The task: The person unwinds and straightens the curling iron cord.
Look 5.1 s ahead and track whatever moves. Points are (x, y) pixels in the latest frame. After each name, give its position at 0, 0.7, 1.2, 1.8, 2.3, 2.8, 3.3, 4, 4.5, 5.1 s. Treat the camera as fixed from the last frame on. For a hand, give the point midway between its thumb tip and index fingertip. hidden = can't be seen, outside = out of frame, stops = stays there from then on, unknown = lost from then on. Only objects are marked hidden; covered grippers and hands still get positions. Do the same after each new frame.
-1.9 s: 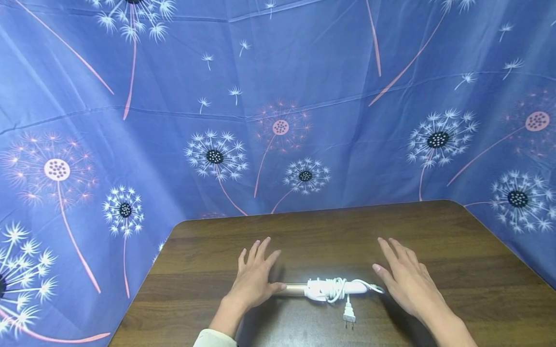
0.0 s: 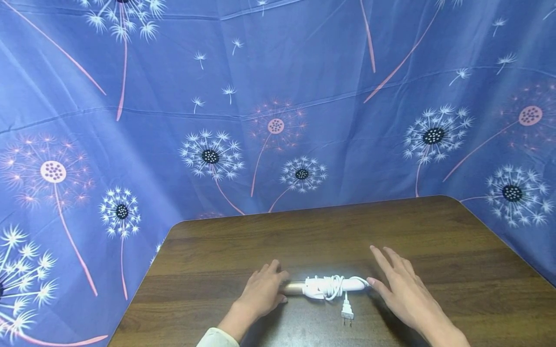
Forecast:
white curling iron with cord: (318, 287) (318, 287) (318, 288) (318, 282) (319, 279) (318, 276) stops
left hand: (293, 293) (292, 292) (292, 293) (293, 288) (293, 285) (293, 282) (294, 280) stops
right hand: (375, 263) (376, 266) (379, 266) (388, 260) (397, 261) (390, 264) (386, 263) (383, 259) (377, 260) (384, 248)

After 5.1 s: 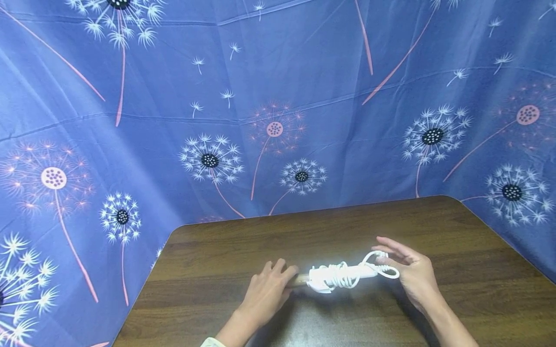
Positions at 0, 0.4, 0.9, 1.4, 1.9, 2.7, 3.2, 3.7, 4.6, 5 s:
white curling iron with cord: (323, 278) (317, 267) (312, 258) (309, 250) (315, 267) (303, 257) (296, 249) stops
left hand: (299, 283) (293, 279) (288, 272) (287, 266) (289, 273) (278, 271) (273, 265) stops
right hand: (385, 250) (398, 246) (396, 250) (405, 251) (412, 242) (415, 238) (421, 247) (428, 250) (416, 268) (417, 271)

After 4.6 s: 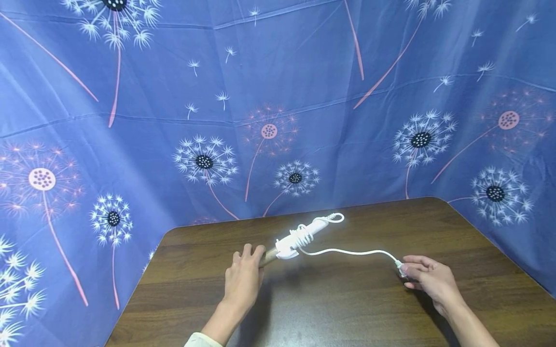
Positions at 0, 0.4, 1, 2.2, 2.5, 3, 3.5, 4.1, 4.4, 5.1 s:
right hand: (407, 267) (407, 270) (409, 268) (399, 256) (393, 253) (380, 247) (363, 242) (347, 240) (341, 241) (329, 247)

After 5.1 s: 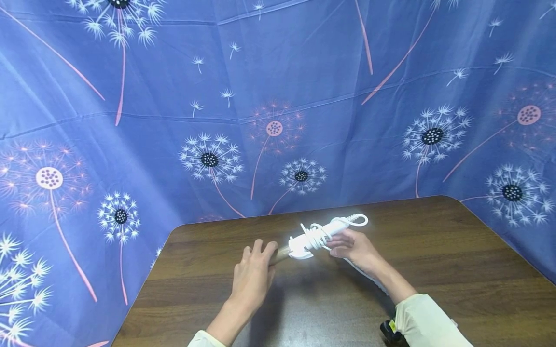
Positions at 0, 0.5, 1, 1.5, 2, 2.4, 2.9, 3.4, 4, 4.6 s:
white curling iron with cord: (302, 244) (301, 244) (300, 247) (302, 253) (299, 250) (296, 246) (292, 244) (290, 242) (297, 248) (298, 251)
right hand: (336, 247) (335, 249) (345, 240) (360, 221) (373, 217) (381, 219) (384, 225) (393, 219) (402, 216) (406, 213)

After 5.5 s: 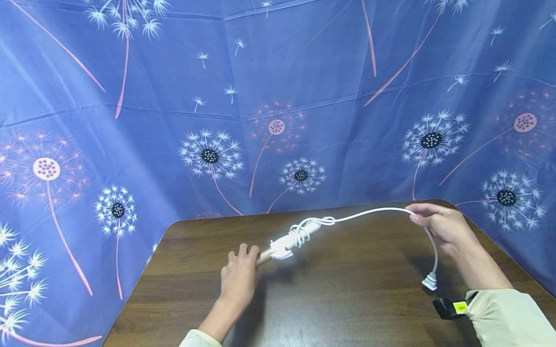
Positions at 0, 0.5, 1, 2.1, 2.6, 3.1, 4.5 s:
white curling iron with cord: (283, 245) (278, 241) (274, 237) (278, 239) (279, 239) (282, 239) (291, 239)

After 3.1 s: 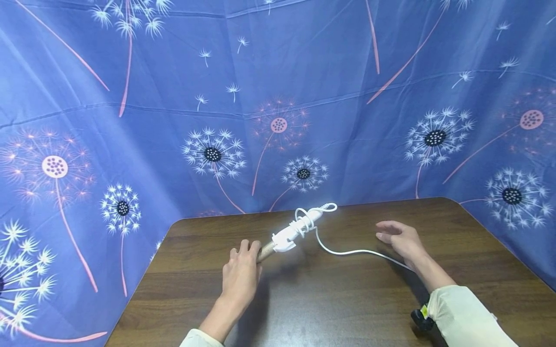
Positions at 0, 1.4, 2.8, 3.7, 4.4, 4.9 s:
white curling iron with cord: (285, 237) (293, 237) (293, 235) (293, 245) (279, 236) (285, 243)
right hand: (385, 231) (343, 229) (327, 232) (361, 209) (385, 212) (383, 207)

